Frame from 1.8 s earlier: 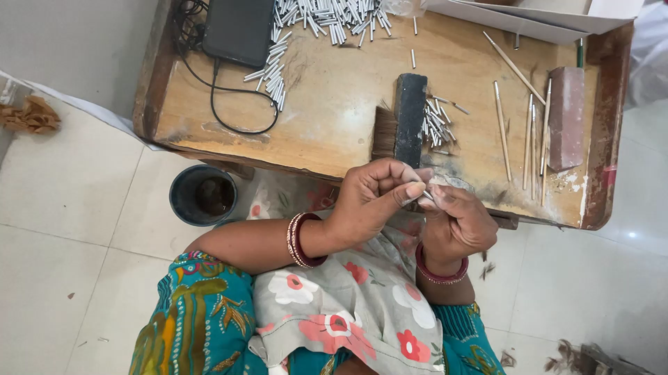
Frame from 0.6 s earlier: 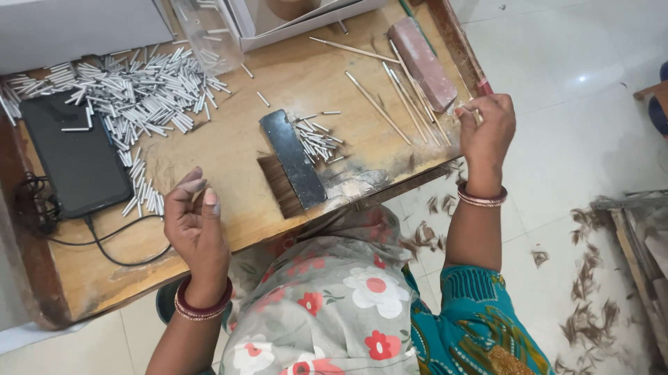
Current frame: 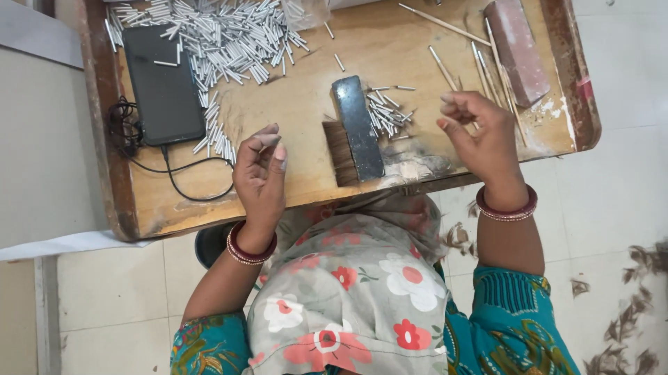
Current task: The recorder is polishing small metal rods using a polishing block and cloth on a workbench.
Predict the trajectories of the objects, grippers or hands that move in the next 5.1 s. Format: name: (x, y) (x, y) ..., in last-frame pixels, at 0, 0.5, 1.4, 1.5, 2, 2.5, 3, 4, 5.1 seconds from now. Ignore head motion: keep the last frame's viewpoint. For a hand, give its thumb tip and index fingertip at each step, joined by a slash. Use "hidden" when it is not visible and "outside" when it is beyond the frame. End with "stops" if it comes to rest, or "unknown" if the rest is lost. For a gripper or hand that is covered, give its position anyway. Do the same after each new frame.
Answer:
left hand: (281, 150)/(274, 139) (338, 229)/(340, 209) (338, 222)/(336, 219) (336, 226)/(335, 221) (304, 190)/(300, 182) (331, 168)/(325, 162) (339, 194)/(336, 176) (331, 190)/(311, 116) (310, 194)/(297, 169)
right hand: (440, 118)/(441, 100) (551, 130)/(563, 118) (415, 129)/(420, 128) (364, 159)/(368, 157) (369, 141)/(358, 134) (408, 173)/(432, 155) (420, 169)/(434, 167) (397, 181)/(409, 174) (326, 177)/(331, 177)

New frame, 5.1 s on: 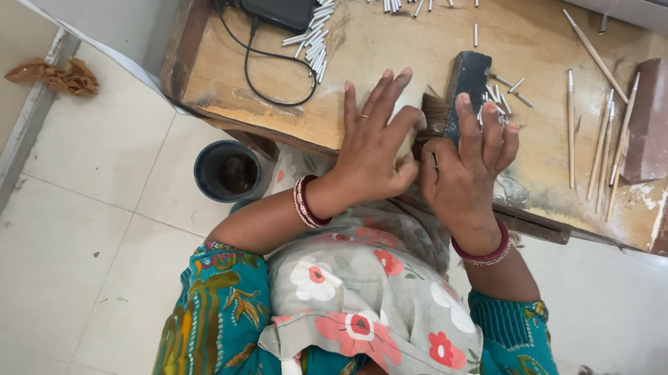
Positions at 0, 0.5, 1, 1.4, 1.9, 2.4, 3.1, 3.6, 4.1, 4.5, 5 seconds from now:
small tuft of brown bristles: (434, 164) (441, 169) (451, 181) (462, 188) (477, 199) (551, 206) (535, 198) (535, 196) (478, 188) (482, 197) hidden
left hand: (407, 158)/(416, 125) (417, 163)/(413, 156) (447, 179)/(443, 178) (425, 164)/(419, 171) (458, 188)/(446, 185) outside (391, 27)/(398, 19) (410, 10)/outside (456, 169)/(460, 167) (454, 174)/(459, 172) (447, 185)/(453, 179)
right hand: (428, 149)/(433, 152) (439, 154)/(444, 160) (452, 185)/(456, 172) (459, 199)/(472, 185) (462, 180)/(468, 182) (539, 200)/(541, 192) (522, 189)/(525, 184) (519, 189)/(525, 183) (490, 196)/(489, 186) (477, 198)/(491, 194) (481, 191)/(485, 197)

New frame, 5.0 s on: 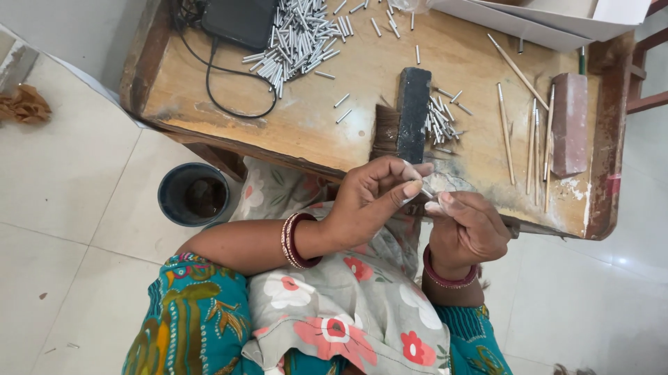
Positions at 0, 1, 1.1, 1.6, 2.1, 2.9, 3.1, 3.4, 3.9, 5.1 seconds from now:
small silver metal tube: (427, 193) (416, 194) (415, 193) (417, 168) hidden hidden hidden hidden hidden hidden
left hand: (412, 188)/(417, 183) (408, 195)/(409, 196) (408, 196)/(411, 195) (399, 173)/(405, 155) (404, 169)/(390, 115) (381, 171)/(376, 161) (375, 165)/(374, 158) (416, 187)/(405, 188) (388, 165)/(384, 168) (421, 174)/(428, 163)
right hand: (442, 193)/(446, 197) (419, 196)/(429, 203) (414, 193)/(426, 199) (427, 168)/(430, 171) (407, 172)/(420, 165) (393, 161)/(399, 162) (419, 167)/(425, 166) (425, 191)/(433, 188) (455, 178)/(451, 180) (443, 194)/(443, 186)

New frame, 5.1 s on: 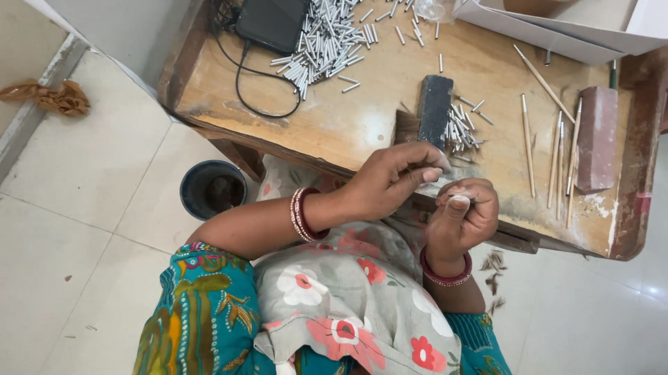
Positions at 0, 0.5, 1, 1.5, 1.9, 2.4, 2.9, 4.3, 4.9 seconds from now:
small silver metal tube: hidden (447, 191) (448, 199) (438, 201) (440, 204) (452, 150) hidden hidden hidden
left hand: (435, 179)/(443, 169) (433, 182)/(436, 183) (429, 194)/(435, 190) (432, 203)/(433, 200) (428, 205)/(433, 203) (418, 182)/(413, 119) (404, 165)/(391, 116) (429, 189)/(420, 188) (425, 192)/(420, 193)
right hand: (457, 200)/(457, 193) (457, 206)/(463, 199) (448, 206)/(466, 206) (439, 202)/(451, 206) (437, 204)/(450, 207) (453, 167)/(461, 166) (413, 180)/(427, 176) (440, 190)/(441, 178) (423, 206)/(432, 184)

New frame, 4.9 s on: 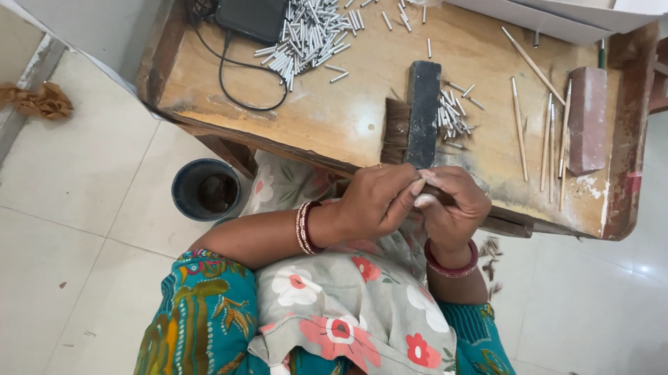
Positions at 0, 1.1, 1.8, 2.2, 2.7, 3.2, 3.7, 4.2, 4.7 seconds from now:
small silver metal tube: hidden (442, 175) (437, 189) (438, 192) (432, 193) hidden hidden hidden hidden
left hand: (419, 185)/(414, 186) (434, 169)/(438, 167) (426, 183)/(431, 180) (424, 185)/(428, 185) (420, 190)/(426, 188) (400, 162)/(412, 101) (371, 129)/(355, 87) (391, 165)/(388, 154) (426, 176)/(416, 177)
right hand: (418, 198)/(427, 176) (458, 189)/(457, 185) (434, 189)/(451, 188) (440, 191)/(452, 195) (437, 188)/(445, 191) (423, 169)/(436, 157) (401, 158)/(406, 154) (404, 157)/(409, 157) (439, 180)/(449, 180)

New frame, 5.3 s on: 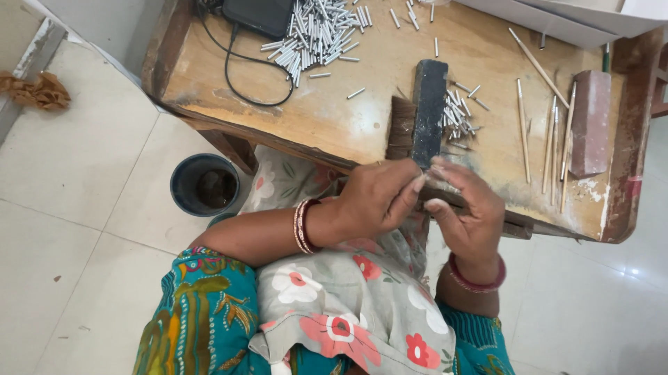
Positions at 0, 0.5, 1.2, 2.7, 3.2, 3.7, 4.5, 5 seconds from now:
small silver metal tube: (355, 94) (355, 94) (440, 169) (436, 191) hidden hidden hidden hidden
left hand: (421, 182)/(415, 181) (413, 158)/(406, 154) (433, 159)/(437, 160) (424, 186)/(428, 185) (407, 151)/(407, 87) (417, 160)/(412, 105) (389, 162)/(387, 148) (412, 166)/(398, 165)
right hand: (424, 198)/(434, 176) (439, 188)/(444, 183) (461, 186)/(457, 181) (435, 185)/(443, 189) (462, 139)/(471, 140) (426, 161)/(432, 152) (401, 150)/(407, 152) (432, 175)/(440, 173)

